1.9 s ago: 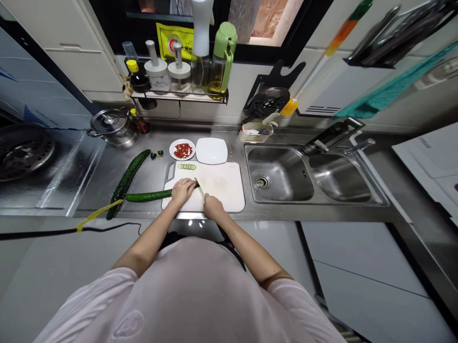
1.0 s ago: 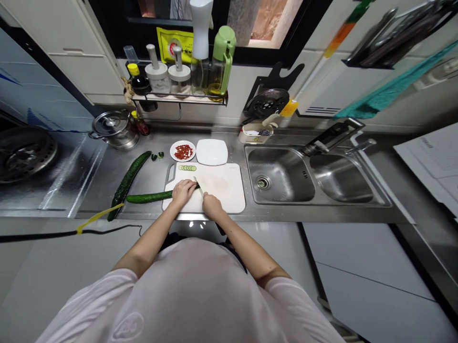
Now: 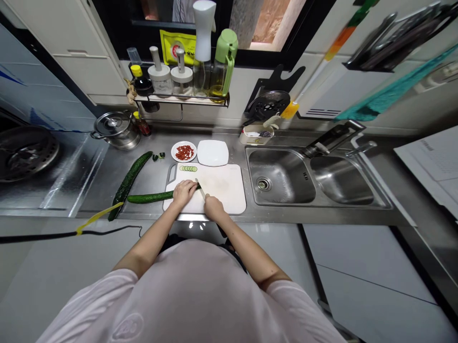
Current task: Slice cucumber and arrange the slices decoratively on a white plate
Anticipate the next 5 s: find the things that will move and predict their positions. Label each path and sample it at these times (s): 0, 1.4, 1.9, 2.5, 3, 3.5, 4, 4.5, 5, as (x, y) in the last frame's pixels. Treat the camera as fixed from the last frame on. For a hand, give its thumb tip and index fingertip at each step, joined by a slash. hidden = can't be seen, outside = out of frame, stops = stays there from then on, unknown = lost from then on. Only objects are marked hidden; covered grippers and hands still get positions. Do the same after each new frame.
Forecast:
kitchen knife with black handle: (205, 199) (204, 199) (201, 191) (205, 199) (202, 194) (203, 196) (207, 202) (215, 200) (224, 190)
left hand: (196, 186)/(197, 185) (196, 186)/(197, 185) (196, 186)/(197, 185) (196, 186)/(197, 185) (196, 186)/(197, 185) (196, 187)/(197, 185) (196, 186)/(197, 185) (192, 182)/(192, 180) (198, 179)/(198, 175)
right hand: (208, 203)/(206, 200) (207, 207)/(205, 203) (203, 198)/(202, 193) (208, 207)/(206, 203) (205, 202)/(203, 197) (207, 205)/(205, 200) (211, 211)/(208, 207) (219, 204)/(217, 201) (227, 195)/(222, 184)

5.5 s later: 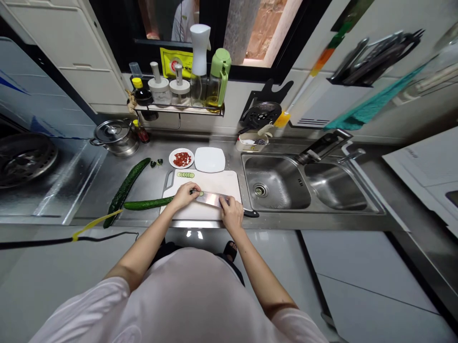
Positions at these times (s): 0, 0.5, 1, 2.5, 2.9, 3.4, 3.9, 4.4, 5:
kitchen knife with black handle: (222, 202) (222, 203) (222, 202) (213, 195) (208, 196) (202, 198) (201, 199) (204, 205) (202, 203)
thin round cucumber slice: (200, 193) (191, 177) stops
left hand: (200, 193)/(200, 192) (191, 179)/(190, 175) (191, 175)/(194, 170) (186, 188)/(186, 187) (188, 190)/(190, 189) (193, 194)/(195, 193) stops
right hand: (225, 206)/(221, 198) (227, 207)/(223, 199) (226, 207)/(223, 199) (215, 200)/(213, 196) (209, 199)/(207, 197) (204, 202)/(203, 200) (203, 203)/(202, 201) (206, 210)/(204, 208) (205, 209)/(203, 206)

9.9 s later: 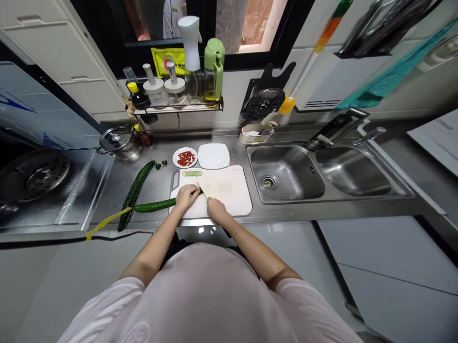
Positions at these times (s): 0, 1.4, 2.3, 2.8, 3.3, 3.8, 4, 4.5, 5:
kitchen knife with black handle: (208, 199) (205, 196) (214, 205) (223, 195) (223, 194) (228, 197) stops
thin round cucumber slice: hidden hidden (202, 189) (201, 188) (203, 187) (202, 176) stops
left hand: (199, 191)/(201, 190) (199, 191)/(200, 191) (199, 191)/(200, 189) (195, 181)/(196, 179) (203, 187)/(204, 184) (199, 176)/(201, 174) (201, 174)/(202, 171) (201, 173)/(203, 174) (192, 185)/(192, 181)
right hand: (212, 207)/(208, 204) (208, 203)/(206, 200) (216, 208)/(214, 207) (226, 196)/(221, 189) (227, 196)/(222, 188) (231, 200)/(227, 193) (231, 201)/(228, 193) (230, 199)/(228, 192) (230, 196)/(230, 192)

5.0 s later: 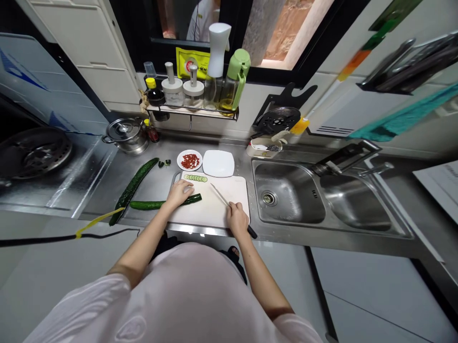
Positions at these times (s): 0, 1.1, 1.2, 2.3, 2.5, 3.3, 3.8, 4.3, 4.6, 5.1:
kitchen knife with black handle: (228, 205) (227, 204) (227, 204) (229, 204) (228, 203) (229, 203) (217, 207) (216, 206) stops
long cucumber with cut end: (165, 204) (151, 194) stops
thin round cucumber slice: (205, 179) (205, 179) (205, 179) (205, 179) (204, 179) (196, 191) (194, 195) stops
left hand: (193, 189)/(193, 185) (159, 194)/(154, 189) (159, 192)/(153, 188) (197, 184)/(197, 179) (204, 181)/(204, 177) (196, 191)/(194, 188) (191, 192)/(190, 189) stops
right hand: (230, 207)/(229, 203) (229, 207)/(229, 208) (229, 207)/(229, 208) (229, 206)/(229, 207) (229, 206)/(229, 206) (230, 206)/(230, 207) (219, 210)/(218, 210) stops

